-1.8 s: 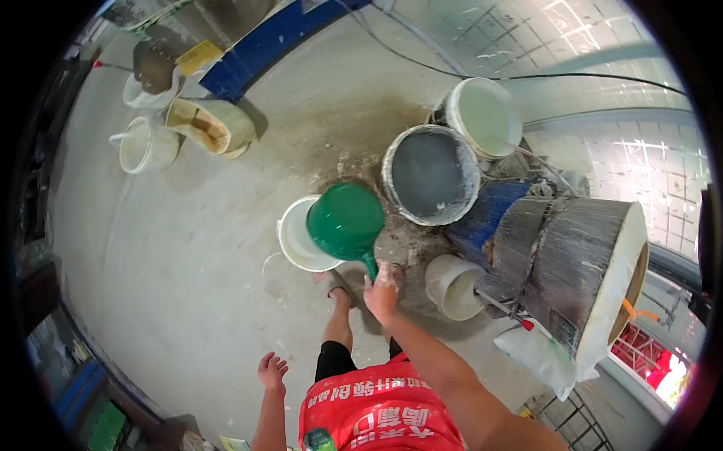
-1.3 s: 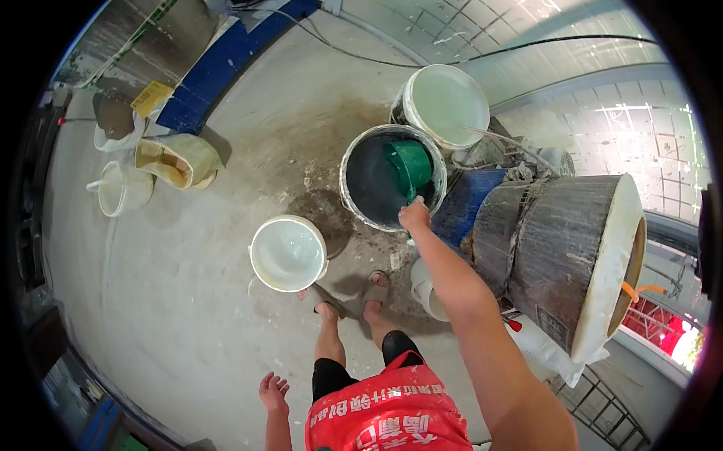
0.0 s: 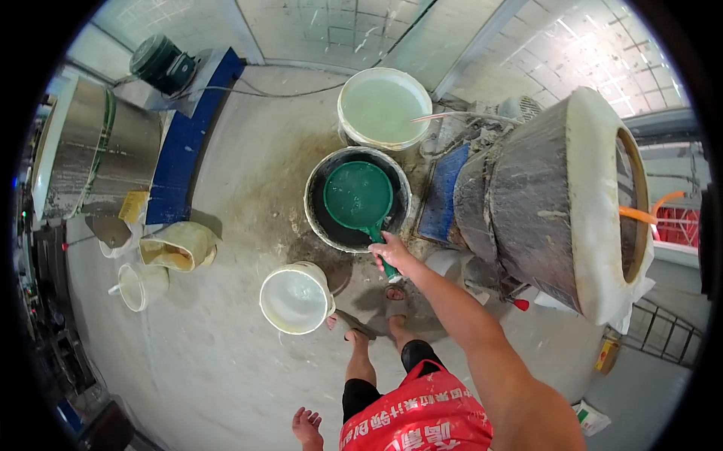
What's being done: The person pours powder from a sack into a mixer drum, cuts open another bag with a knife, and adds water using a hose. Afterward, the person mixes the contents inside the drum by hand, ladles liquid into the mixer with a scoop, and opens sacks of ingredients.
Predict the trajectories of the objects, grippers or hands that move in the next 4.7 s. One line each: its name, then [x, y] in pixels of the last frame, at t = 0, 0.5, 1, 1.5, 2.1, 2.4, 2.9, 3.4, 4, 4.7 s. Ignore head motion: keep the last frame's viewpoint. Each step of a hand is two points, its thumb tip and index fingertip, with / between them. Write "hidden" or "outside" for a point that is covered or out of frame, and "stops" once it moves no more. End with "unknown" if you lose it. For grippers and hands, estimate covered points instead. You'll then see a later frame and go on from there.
green plastic scoop: [359, 198] [413, 222] hidden [691, 239] hidden [676, 153] [380, 194] [356, 191] [350, 191] [476, 171]
left hand: [307, 414]/[302, 408] [263, 409]/[260, 401] [255, 407]/[253, 400] [282, 400]/[280, 392] [298, 412]/[293, 402] [280, 404]/[276, 396] [286, 402]/[283, 396] [314, 412]/[311, 408] [306, 404]/[303, 401] [275, 390]/[274, 383]
right hand: [371, 248]/[375, 246] [435, 335]/[437, 326] [675, 361]/[673, 352] [673, 305]/[674, 296] [680, 302]/[695, 282] [650, 323]/[661, 271] [377, 236]/[389, 231] [364, 229]/[373, 221] [358, 227]/[364, 231] [514, 333]/[497, 301]

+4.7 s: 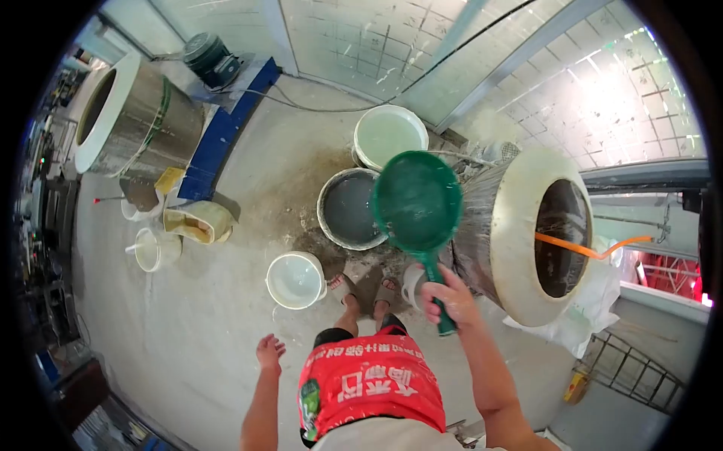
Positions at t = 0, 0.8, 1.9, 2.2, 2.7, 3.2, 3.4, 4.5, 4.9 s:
green plastic scoop: [417, 205] [617, 291] [615, 278] [617, 278] [637, 274] [411, 211] [395, 174] hidden hidden
left hand: [274, 340]/[273, 336] [285, 353]/[282, 346] [301, 371]/[297, 363] [301, 374]/[298, 367] [298, 374]/[295, 368] [289, 361]/[288, 356] [280, 343]/[278, 338] [379, 304]/[377, 296] [470, 331]/[469, 326]
right hand: [427, 289]/[422, 272] [595, 336]/[595, 334] [587, 329]/[602, 314] [587, 331]/[608, 316] [591, 330]/[605, 315] [422, 293]/[426, 269] [387, 217]/[391, 211] [478, 392]/[480, 388] [473, 410]/[476, 407]

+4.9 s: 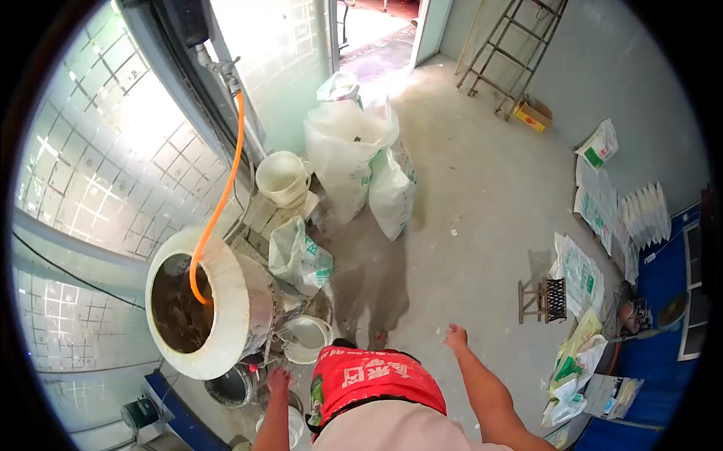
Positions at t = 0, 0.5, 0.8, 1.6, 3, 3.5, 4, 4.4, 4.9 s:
white woven sack with red and green print: [392, 193] [392, 193] [392, 193] [398, 180] [372, 203] [357, 200] [351, 203] [349, 208] [356, 203]
left hand: [282, 369]/[282, 366] [340, 229]/[340, 227] [391, 175]/[378, 183] [400, 161]/[390, 168] [315, 182]/[322, 186] [303, 187]/[308, 192] [296, 200]/[296, 198] [311, 205]/[307, 212] [350, 196]/[346, 200]
right hand: [447, 333]/[449, 325] [464, 294]/[466, 289] [460, 206]/[462, 204] [391, 130]/[386, 131] [395, 171]/[394, 168] [386, 161]/[384, 156] [382, 143]/[382, 143] [376, 155]/[368, 147] [358, 155]/[359, 153]

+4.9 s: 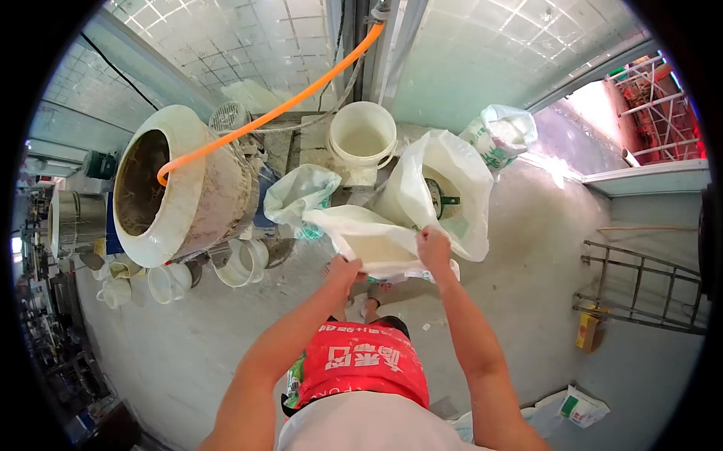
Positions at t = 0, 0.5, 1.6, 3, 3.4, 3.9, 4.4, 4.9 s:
white woven sack with red and green print: [378, 244] [378, 249] [373, 244] [365, 236] [363, 241] [364, 247] [371, 238] [367, 238]
left hand: [358, 260]/[355, 253] [337, 229]/[306, 205] [315, 223]/[324, 230] [317, 203]/[324, 206] [326, 238]/[301, 227] [321, 247]/[326, 240] [329, 215]/[315, 203] [310, 208]/[323, 208]
right hand: [417, 236]/[422, 233] [382, 288]/[378, 279] [448, 266]/[442, 259] [423, 262]/[427, 254] [412, 284]/[428, 265] [419, 272]/[418, 267] [423, 257]/[426, 252] [431, 243]/[422, 243]

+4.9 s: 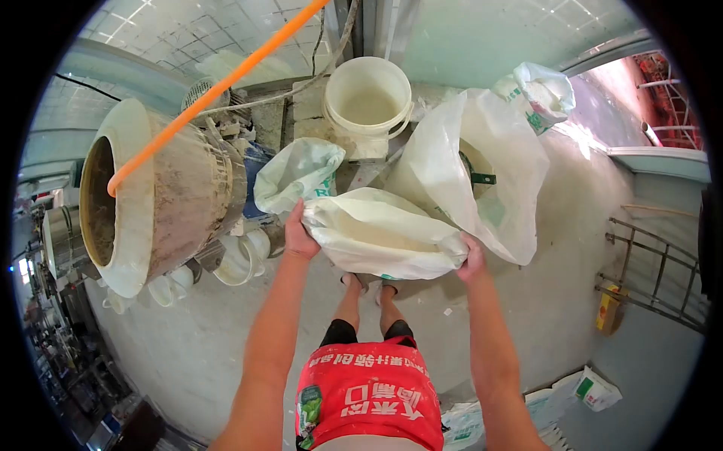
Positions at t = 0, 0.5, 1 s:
left hand: [303, 202]/[321, 199] [336, 251]/[316, 250] [323, 245]/[332, 236]
right hand: [462, 237]/[450, 234] [432, 280]/[440, 274] [451, 259]/[446, 257]

